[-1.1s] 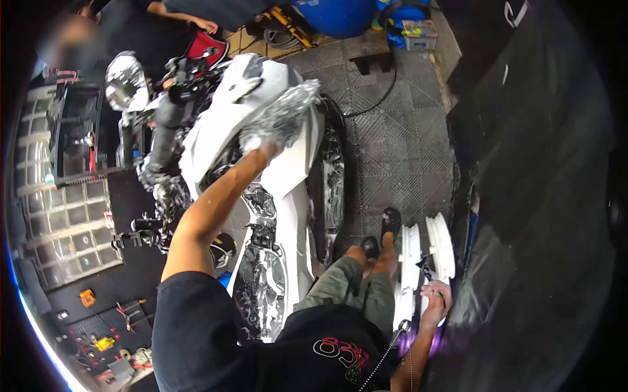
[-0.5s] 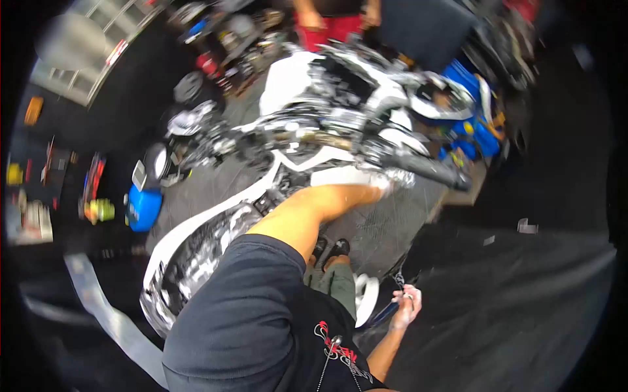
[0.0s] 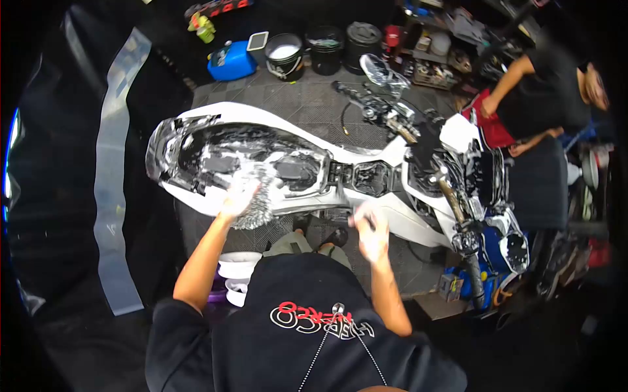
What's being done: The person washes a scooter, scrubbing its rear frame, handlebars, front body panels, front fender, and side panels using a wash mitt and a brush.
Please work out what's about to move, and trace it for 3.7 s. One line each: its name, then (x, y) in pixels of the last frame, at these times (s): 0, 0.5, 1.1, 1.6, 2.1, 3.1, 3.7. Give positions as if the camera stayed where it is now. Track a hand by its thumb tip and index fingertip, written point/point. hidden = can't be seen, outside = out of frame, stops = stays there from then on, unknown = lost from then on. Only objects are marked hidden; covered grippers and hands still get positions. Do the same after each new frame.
soapy gray and white wash mitt: (253, 196) (225, 200) (270, 33) hidden hidden hidden hidden
left hand: (259, 185)/(253, 174) (211, 192)/(203, 193) (265, 69)/(263, 75) (302, 235)/(298, 239) (384, 276)/(378, 275) (461, 257)/(457, 257) (483, 219)/(482, 222)
right hand: (357, 214)/(359, 216) (270, 62)/(291, 46) (355, 288)/(365, 289) (406, 298)/(407, 299) (460, 278)/(459, 277) (518, 177)/(515, 176) (505, 109)/(502, 109)

